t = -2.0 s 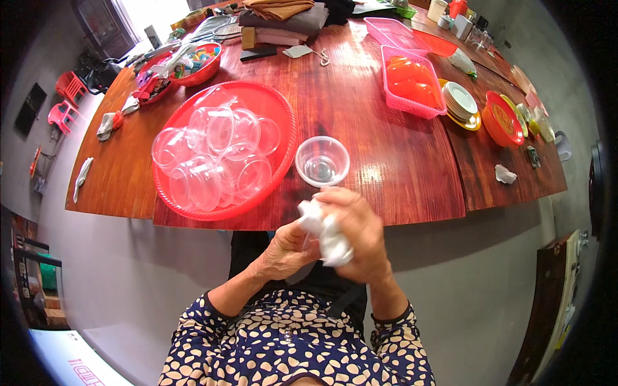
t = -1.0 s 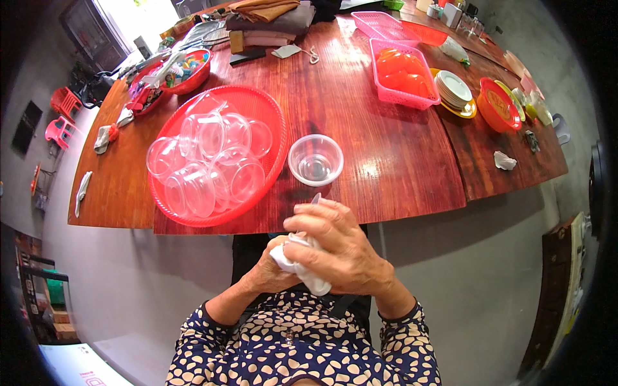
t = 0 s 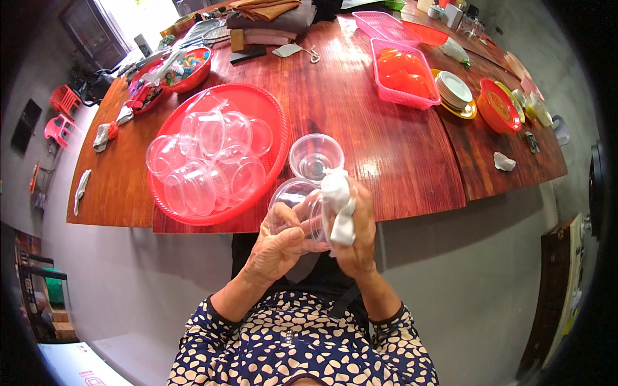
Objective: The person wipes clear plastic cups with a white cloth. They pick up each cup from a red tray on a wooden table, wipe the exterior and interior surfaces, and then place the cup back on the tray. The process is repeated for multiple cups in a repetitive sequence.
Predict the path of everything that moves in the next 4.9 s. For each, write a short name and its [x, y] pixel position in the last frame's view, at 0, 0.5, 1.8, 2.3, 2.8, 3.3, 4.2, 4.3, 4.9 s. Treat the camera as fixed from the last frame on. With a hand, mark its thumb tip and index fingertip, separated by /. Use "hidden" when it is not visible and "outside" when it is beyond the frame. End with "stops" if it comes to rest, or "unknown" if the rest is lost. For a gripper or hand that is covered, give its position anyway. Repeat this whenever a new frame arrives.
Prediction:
white cloth: [339, 206] [325, 215] [309, 206] [325, 241] [357, 213] [313, 239] [319, 245] [329, 248] [358, 247]
clear plastic cup: [300, 212] [307, 229] [306, 223] [315, 192] [321, 235] [317, 221] [311, 197] [309, 199] [330, 213]
left hand: [299, 230]/[292, 224] [305, 252]/[300, 241] [282, 197]/[313, 187] [270, 182]/[286, 182] [287, 224]/[306, 244] [300, 235]/[322, 236] [276, 189]/[300, 203] [268, 190]/[290, 206] [278, 197]/[296, 187]
right hand: [322, 219]/[337, 191] [317, 232]/[319, 198] [312, 212]/[310, 186] [313, 247]/[320, 241] [352, 210]/[349, 194] [315, 250]/[311, 230] [313, 250]/[315, 241] [320, 249]/[328, 237] [381, 220]/[364, 210]

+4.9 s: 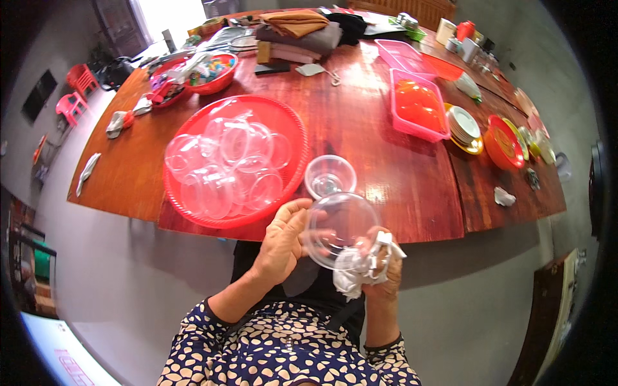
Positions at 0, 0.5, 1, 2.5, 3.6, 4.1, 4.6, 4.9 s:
white cloth: [363, 264] [352, 259] [348, 264] [356, 271] [382, 204] [349, 240] [340, 234] [345, 248]
clear plastic cup: [342, 231] [325, 216] [277, 130] [289, 130] stops
clear plastic cup: [330, 178] [330, 178] [330, 178] [332, 177] [346, 219] [332, 232] [328, 241] [329, 240]
left hand: [296, 210]/[312, 203] [333, 251]/[312, 178] [281, 159]/[280, 102] [338, 202]/[330, 201] [350, 250]/[359, 243] [347, 263]/[352, 245] [331, 267]/[337, 253] [335, 276]/[340, 263]
right hand: [387, 242]/[372, 232] [365, 239]/[357, 231] [361, 244]/[354, 236] [371, 254]/[365, 246] [377, 200]/[378, 191] [348, 241]/[354, 223] [343, 240]/[344, 219] [338, 248]/[348, 230]

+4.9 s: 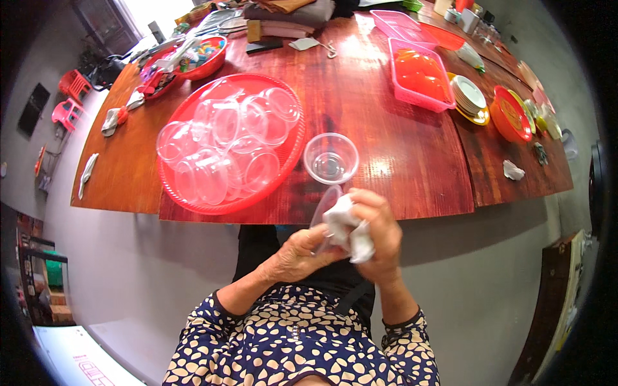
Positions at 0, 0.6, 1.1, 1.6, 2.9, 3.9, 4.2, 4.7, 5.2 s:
white cloth: [349, 228] [359, 217] [368, 181] [318, 229] [374, 222] [362, 221] [374, 214] [364, 221] [326, 242]
clear plastic cup: [331, 220] [323, 200] [341, 214] [330, 187] [339, 202] [337, 246] [342, 242] [335, 246] [313, 249]
left hand: [340, 258]/[345, 244] [312, 197]/[315, 195] [340, 217]/[345, 216] [288, 171]/[316, 177] [322, 205]/[333, 216] [328, 251]/[326, 260] [334, 266]/[332, 260] [343, 283]/[337, 269] [334, 273]/[330, 260]
right hand: [341, 229]/[351, 208] [358, 215]/[372, 196] [368, 186]/[366, 166] [320, 242]/[317, 232] [366, 219]/[383, 205] [349, 223]/[354, 206] [361, 216]/[361, 204] [350, 219]/[356, 204] [323, 247]/[329, 229]

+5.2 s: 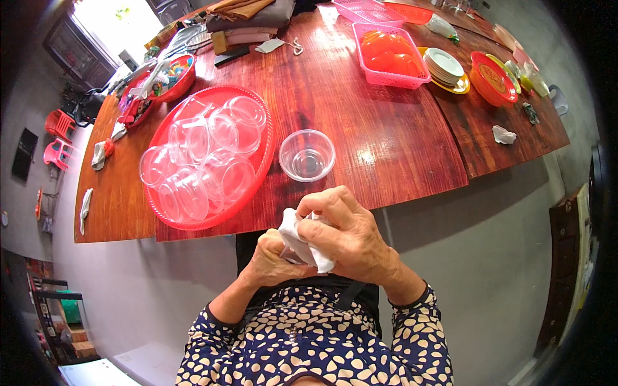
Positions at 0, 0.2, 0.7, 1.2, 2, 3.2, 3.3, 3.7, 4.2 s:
white cloth: [303, 241] [340, 209] [333, 246] [315, 227] [318, 231] [357, 230] [352, 234] [325, 263] [310, 216]
clear plastic cup: [299, 249] [313, 244] [288, 202] [301, 202] [306, 222] [316, 203] [309, 211] [291, 210] [301, 221]
left hand: [322, 271]/[316, 258] [318, 289]/[307, 277] [279, 228]/[274, 231] [293, 218]/[296, 220] [321, 259]/[319, 250] [266, 205]/[275, 176] [258, 213]/[263, 174] [301, 224]/[277, 180] [268, 197]/[303, 191]
right hand: [303, 247]/[303, 228] [324, 205]/[324, 192] [324, 235]/[321, 222] [312, 234]/[312, 215] [327, 242]/[321, 221] [353, 219]/[348, 205] [347, 226]/[345, 210] [308, 255]/[309, 238] [309, 218]/[311, 191]

